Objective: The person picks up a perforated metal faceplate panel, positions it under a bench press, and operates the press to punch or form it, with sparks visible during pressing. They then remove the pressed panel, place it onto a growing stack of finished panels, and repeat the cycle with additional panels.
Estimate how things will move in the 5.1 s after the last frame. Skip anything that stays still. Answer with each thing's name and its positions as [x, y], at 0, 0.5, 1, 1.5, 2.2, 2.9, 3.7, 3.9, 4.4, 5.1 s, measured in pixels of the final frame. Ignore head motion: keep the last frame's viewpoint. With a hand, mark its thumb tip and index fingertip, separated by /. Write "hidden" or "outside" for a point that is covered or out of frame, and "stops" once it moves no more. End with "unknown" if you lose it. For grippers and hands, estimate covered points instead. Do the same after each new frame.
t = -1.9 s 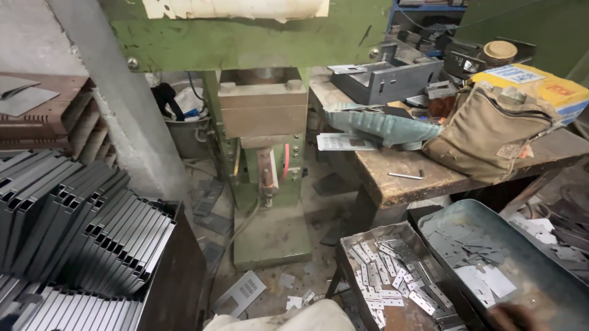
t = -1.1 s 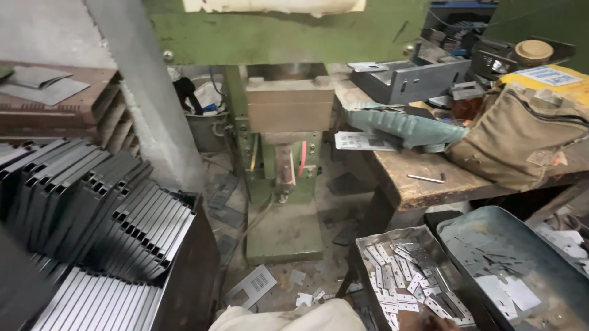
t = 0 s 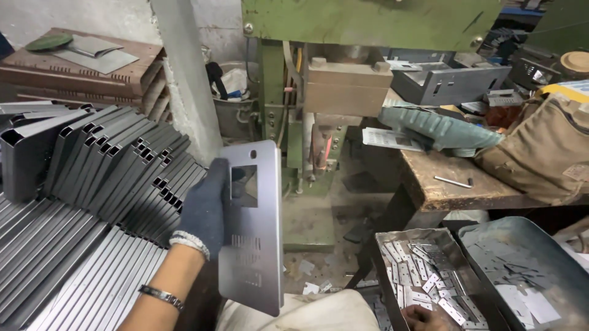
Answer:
perforated metal faceplate panel: [250, 228] [261, 232] [259, 227] [260, 229] [264, 232] [300, 256] [280, 253] [284, 255] [289, 238] [275, 212]
small metal hinge: hidden hidden [426, 291] [426, 287] [425, 294] [321, 226] [311, 234] [312, 235] [319, 228] [308, 231]
left hand: [218, 161]/[245, 179] [229, 166]/[256, 183] [220, 169]/[246, 183] [223, 171]/[250, 184] [228, 172]/[252, 187] [299, 187]/[303, 206] [299, 186]/[296, 206] [297, 190]/[291, 199] [331, 303]/[332, 301] [277, 227]/[283, 217]
right hand: [402, 316]/[402, 314] [409, 319]/[406, 309] [433, 301]/[433, 285] [421, 294]/[427, 281] [428, 296]/[425, 279] [329, 233]/[319, 223] [337, 235]/[325, 231] [333, 235]/[323, 228] [338, 233]/[334, 226] [339, 240]/[334, 230]

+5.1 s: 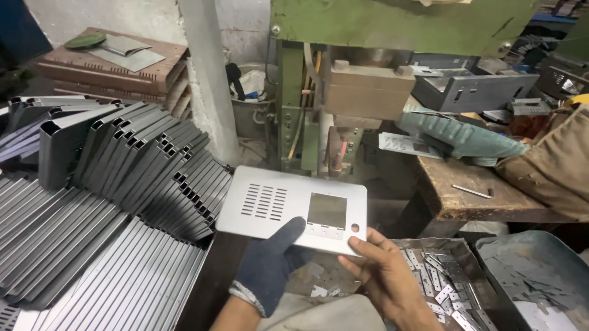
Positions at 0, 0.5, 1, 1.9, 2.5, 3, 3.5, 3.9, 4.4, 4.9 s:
perforated metal faceplate panel: [293, 210] [291, 200] [298, 204] [306, 195] [306, 195] [305, 193] [310, 179] [309, 145] [306, 149] [308, 151]
small metal hinge: [325, 231] [326, 222] [335, 222] [342, 210] [342, 209] [342, 207] [345, 188] [342, 149] [338, 150] [345, 150]
left hand: [295, 224]/[300, 215] [292, 218]/[296, 202] [301, 222]/[301, 206] [304, 216]/[308, 206] [307, 215]/[310, 205] [306, 213]/[309, 201] [312, 193]/[313, 186] [314, 150]/[308, 146] [309, 152]/[306, 150] [297, 155]/[294, 151]
right hand: [355, 241]/[350, 231] [351, 236]/[379, 198] [354, 214]/[363, 194] [373, 227]/[362, 222] [374, 223]/[363, 218] [377, 217]/[365, 214] [378, 198]/[372, 198] [371, 153]/[369, 156] [368, 153]/[363, 155] [372, 153]/[368, 157]

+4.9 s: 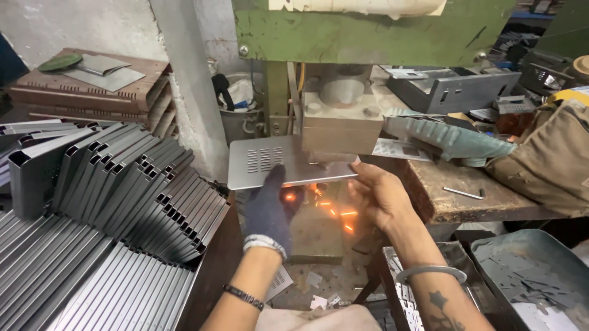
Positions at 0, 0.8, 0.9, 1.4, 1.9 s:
perforated metal faceplate panel: [293, 164] [305, 158] [305, 159] [304, 160] [282, 162]
small metal hinge: [330, 161] [341, 160] [341, 160] [339, 161] [313, 163]
left hand: [281, 169]/[278, 165] [286, 167]/[279, 162] [286, 167]/[281, 165] [285, 170]/[280, 165] [259, 172]/[257, 166]
right hand: [358, 162]/[354, 166] [368, 165]/[364, 166] [369, 165]/[365, 165] [371, 166]/[371, 166] [347, 165]/[344, 167]

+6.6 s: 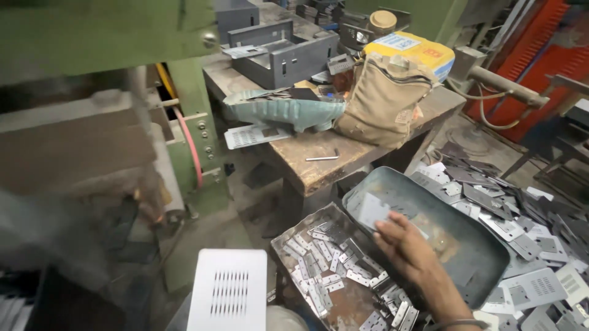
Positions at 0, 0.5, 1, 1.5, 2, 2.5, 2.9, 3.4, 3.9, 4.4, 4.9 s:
perforated metal faceplate panel: hidden [227, 259] [218, 271] [204, 275] [206, 271] [207, 270] [210, 264] [187, 242] [138, 218] [142, 220] [133, 230]
small metal hinge: hidden [219, 294] [208, 304] [189, 310] [192, 306] [192, 304] [195, 296] [173, 269] [120, 229] [120, 229] [111, 242]
small square metal cover plate: [373, 211] [246, 283] [240, 290] [215, 306] [216, 304] [217, 300] [219, 294] [200, 268] [150, 226] [150, 225] [141, 234]
right hand: [382, 224]/[384, 214] [263, 278]/[266, 274] [251, 287]/[260, 283] [233, 275]/[236, 259] [237, 274]/[240, 257] [238, 271]/[239, 254] [241, 265]/[242, 251] [224, 236]/[225, 228] [174, 193]/[187, 191] [174, 194]/[182, 187] [165, 211]/[168, 210]

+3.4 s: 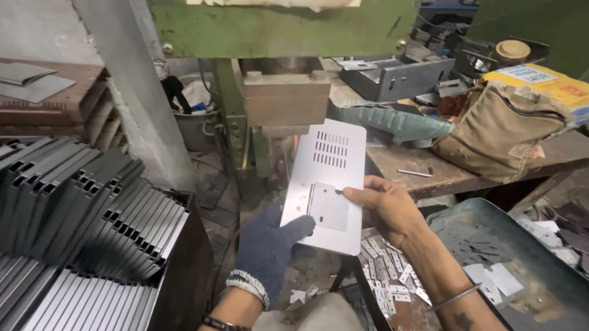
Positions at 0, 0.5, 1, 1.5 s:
perforated metal faceplate panel: [325, 185] [289, 160] [290, 163] [287, 167]
small metal hinge: [310, 201] [276, 165] [275, 165] [272, 170]
small square metal cover plate: [329, 207] [295, 169] [294, 169] [291, 171]
left hand: [308, 221]/[307, 217] [274, 181]/[273, 174] [273, 180]/[273, 174] [263, 186]/[269, 185]
right hand: [349, 191]/[347, 187] [309, 153]/[319, 154] [308, 154]/[315, 150] [306, 161]/[306, 163]

